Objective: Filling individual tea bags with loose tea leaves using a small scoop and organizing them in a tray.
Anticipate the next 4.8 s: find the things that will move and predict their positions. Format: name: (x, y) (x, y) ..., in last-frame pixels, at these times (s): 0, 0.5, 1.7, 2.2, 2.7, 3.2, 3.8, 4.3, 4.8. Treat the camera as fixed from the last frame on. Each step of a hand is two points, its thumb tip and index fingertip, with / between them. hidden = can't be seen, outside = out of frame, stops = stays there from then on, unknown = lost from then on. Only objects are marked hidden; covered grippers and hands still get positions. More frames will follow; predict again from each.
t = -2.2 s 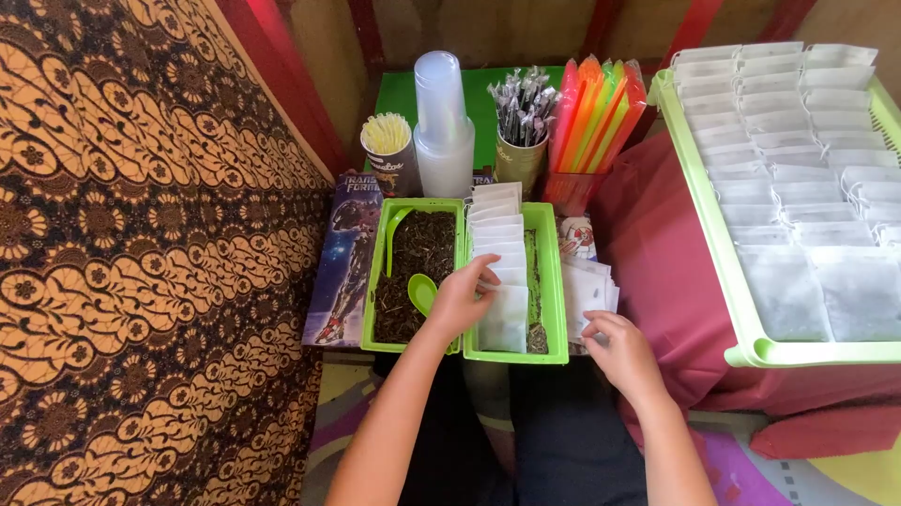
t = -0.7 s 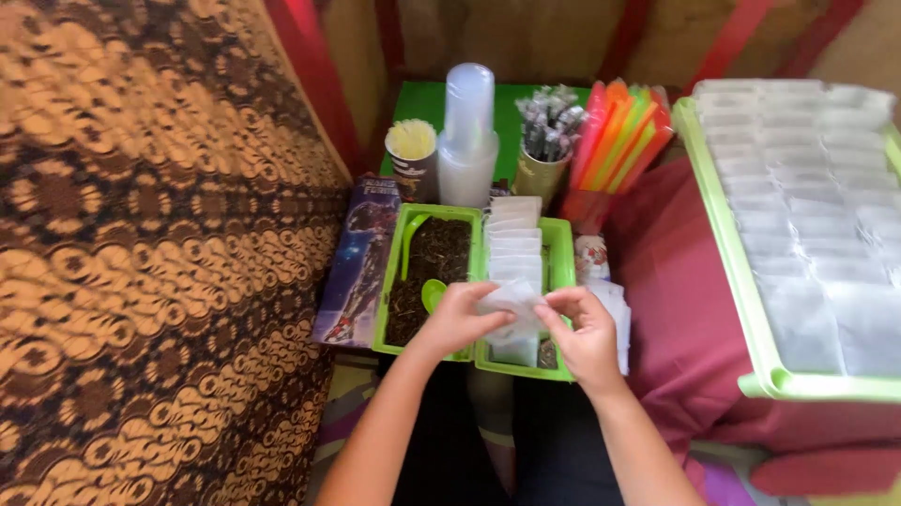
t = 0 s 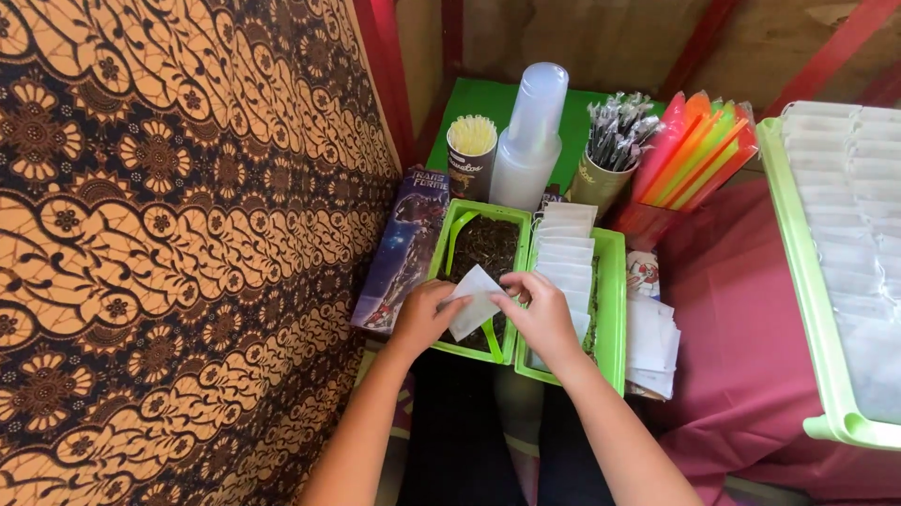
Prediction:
white tea bag: (474, 301) (472, 298) (434, 286) (435, 286) (436, 294) (425, 294) (429, 291) (423, 290) (439, 297)
green plastic scoop: (489, 333) (489, 333) (484, 307) (494, 304) (488, 321) (487, 320) (513, 300) (491, 304) (510, 303)
left hand: (467, 297)/(460, 304) (463, 294)/(461, 297) (457, 299)/(430, 260) (454, 299)/(431, 263) (456, 306)/(429, 266) (441, 305)/(418, 267) (442, 307)/(420, 269) (437, 302)/(416, 265) (454, 310)/(428, 268)
right hand: (495, 299)/(502, 283) (485, 298)/(495, 286) (497, 316)/(489, 307) (514, 328)/(505, 310) (504, 330)/(493, 327) (497, 330)/(491, 325) (522, 306)/(516, 300) (494, 306)/(491, 301) (542, 300)/(529, 296)

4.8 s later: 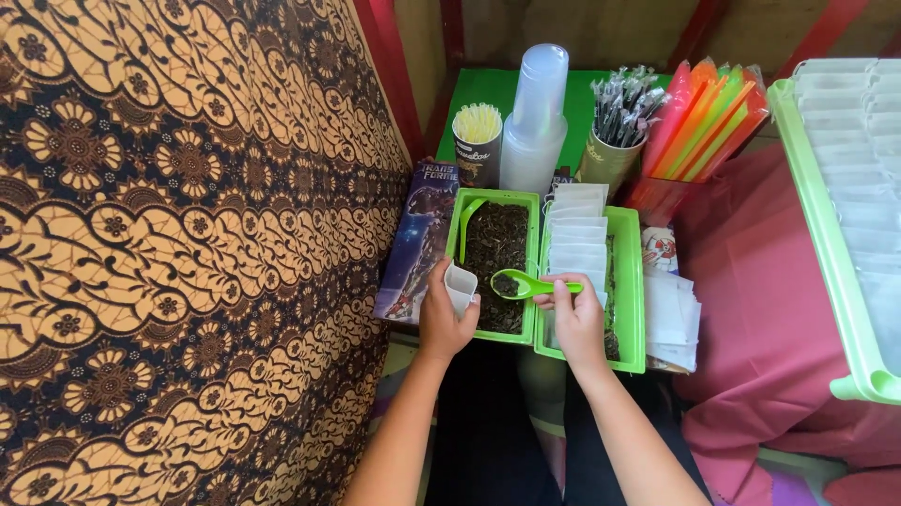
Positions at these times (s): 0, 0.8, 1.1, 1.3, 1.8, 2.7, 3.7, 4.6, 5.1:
green plastic scoop: (529, 287) (526, 266) (505, 268) (492, 277) (482, 284) (477, 291) (518, 303) (528, 298) (533, 294)
right hand: (562, 282)/(549, 279) (569, 259)/(554, 258) (539, 263)/(529, 263) (511, 287)/(505, 283) (493, 312)/(485, 304) (491, 334)/(477, 317) (515, 325)/(517, 321) (546, 294)/(537, 295) (579, 282)/(561, 285)

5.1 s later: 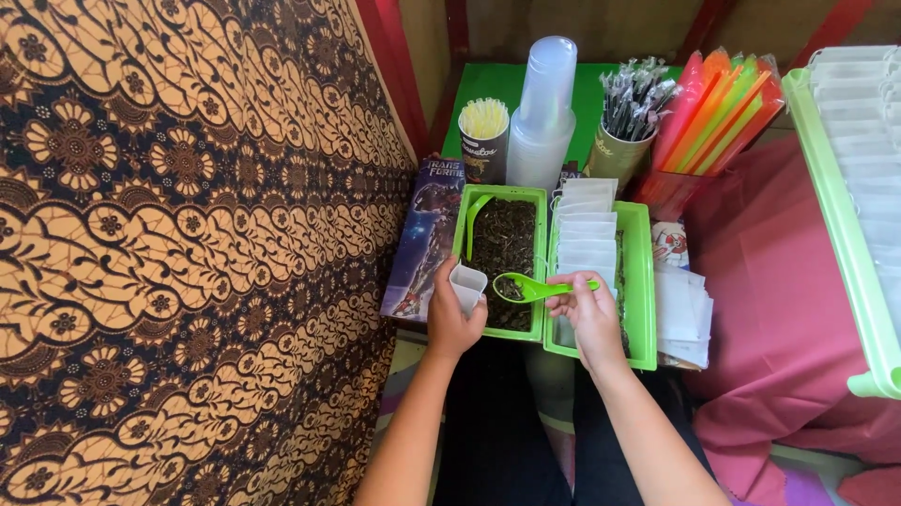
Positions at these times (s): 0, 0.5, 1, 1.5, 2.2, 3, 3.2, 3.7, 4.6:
white tea bag: (467, 287) (469, 286) (472, 288) (473, 293) (470, 294) (470, 294) (472, 295) (453, 285) (448, 286)
green plastic scoop: (536, 288) (540, 279) (524, 270) (506, 276) (498, 279) (494, 289) (496, 288) (511, 288) (486, 283)
left hand: (484, 301)/(453, 259) (485, 301)/(457, 259) (485, 303)/(459, 258) (484, 303)/(459, 256) (484, 302)/(458, 255) (482, 304)/(458, 259) (482, 303)/(458, 258) (462, 297)/(440, 259) (459, 300)/(441, 264)
right hand: (582, 277)/(565, 280) (589, 269)/(573, 273) (572, 263)/(556, 266) (535, 280)/(525, 281) (511, 306)/(503, 300) (510, 320)/(498, 314) (512, 319)/(497, 313) (517, 312)/(505, 304) (504, 290)/(493, 291)

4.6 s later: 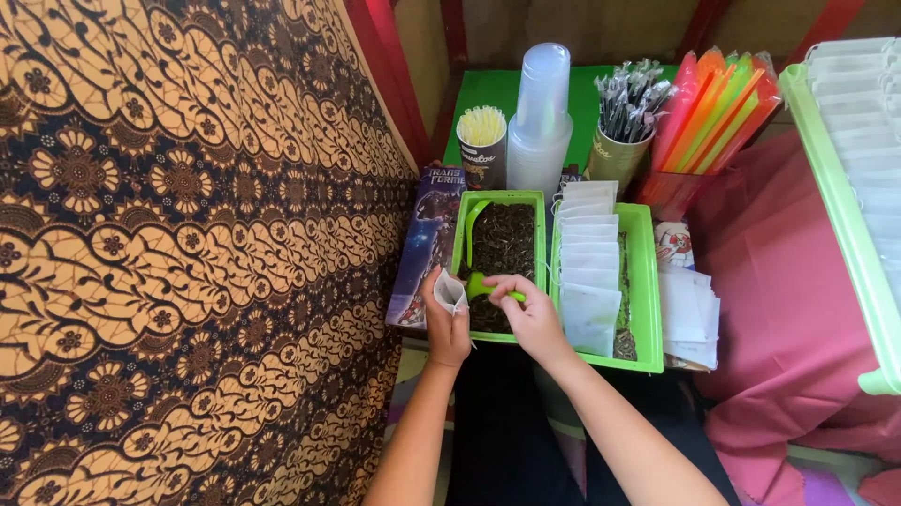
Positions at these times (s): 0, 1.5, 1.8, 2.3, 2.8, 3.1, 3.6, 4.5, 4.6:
white tea bag: (449, 292) (458, 294) (459, 295) (461, 294) (462, 296) (464, 296) (465, 302) (464, 294) (462, 295)
green plastic scoop: (486, 288) (523, 290) (521, 287) (521, 297) (527, 288) (524, 281) (485, 286) (506, 278) (523, 278)
left hand: (460, 306)/(441, 271) (471, 307)/(447, 270) (475, 306)/(447, 269) (476, 306)/(448, 271) (478, 307)/(449, 271) (480, 309)/(450, 270) (479, 309)/(451, 270) (476, 305)/(448, 271) (476, 303)/(454, 274)
right hand: (504, 295)/(493, 296) (547, 300)/(532, 296) (536, 304)/(529, 300) (544, 293)/(536, 302) (573, 278)/(559, 291) (579, 270)/(563, 285) (512, 283)/(507, 297) (539, 308)/(521, 297) (554, 301)/(540, 291)

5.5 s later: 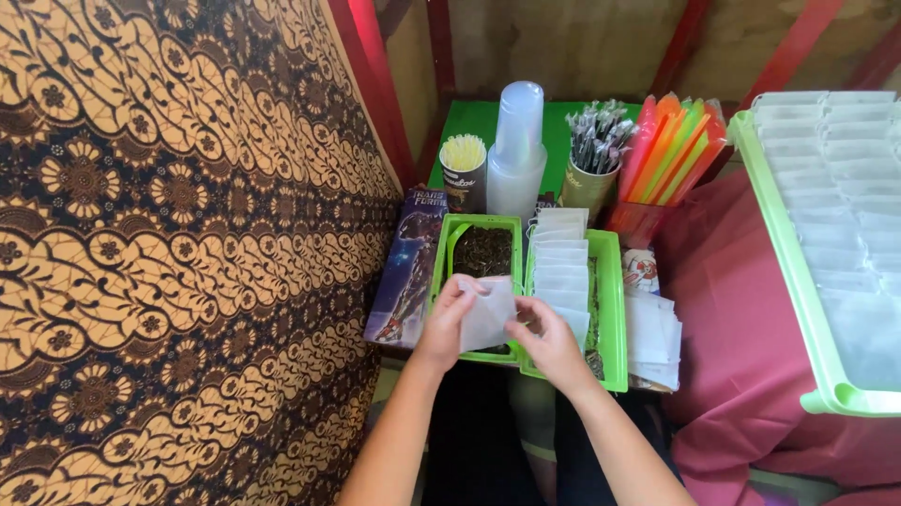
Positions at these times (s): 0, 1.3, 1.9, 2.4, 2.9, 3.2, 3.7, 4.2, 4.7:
white tea bag: (486, 312) (559, 327) (608, 309) (564, 338) (557, 338) (559, 351) (598, 316) (601, 262) (606, 261)
left hand: (472, 294)/(476, 294) (530, 298)/(526, 290) (516, 304)/(521, 298) (528, 303)/(536, 306) (531, 309)/(540, 299) (542, 316)/(553, 289) (535, 297)/(541, 267) (468, 296)/(433, 279) (477, 302)/(439, 277)
right hand: (504, 323)/(506, 302) (574, 337)/(589, 317) (611, 328)/(642, 285) (573, 352)/(587, 300) (568, 351)/(594, 304) (564, 367)/(575, 308) (610, 321)/(632, 273) (608, 272)/(602, 255) (614, 270)/(613, 252)

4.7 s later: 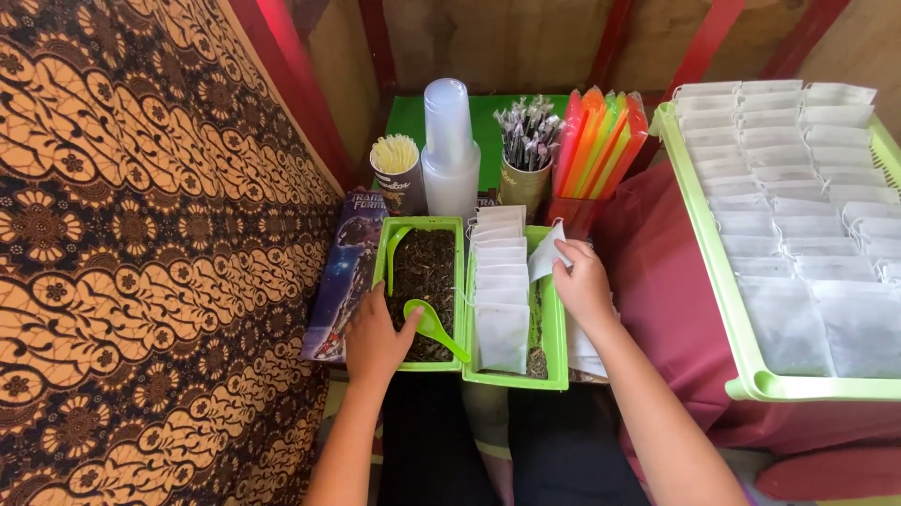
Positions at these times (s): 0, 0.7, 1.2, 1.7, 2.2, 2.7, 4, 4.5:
white tea bag: (588, 317) (588, 317) (589, 314) (518, 318) (433, 308) (422, 310) (385, 310) (377, 311)
left hand: (421, 308)/(379, 285) (422, 309)/(382, 286) (423, 311)/(384, 288) (423, 307)/(391, 276) (435, 304)/(420, 255) (430, 304)/(421, 271) (410, 327)/(383, 274) (410, 327)/(388, 281)
right hand: (557, 260)/(554, 242) (589, 330)/(611, 309) (613, 329)/(626, 305) (530, 307)/(515, 289) (449, 300)/(443, 253) (445, 304)/(440, 297) (401, 325)/(406, 324) (392, 323)/(384, 303)

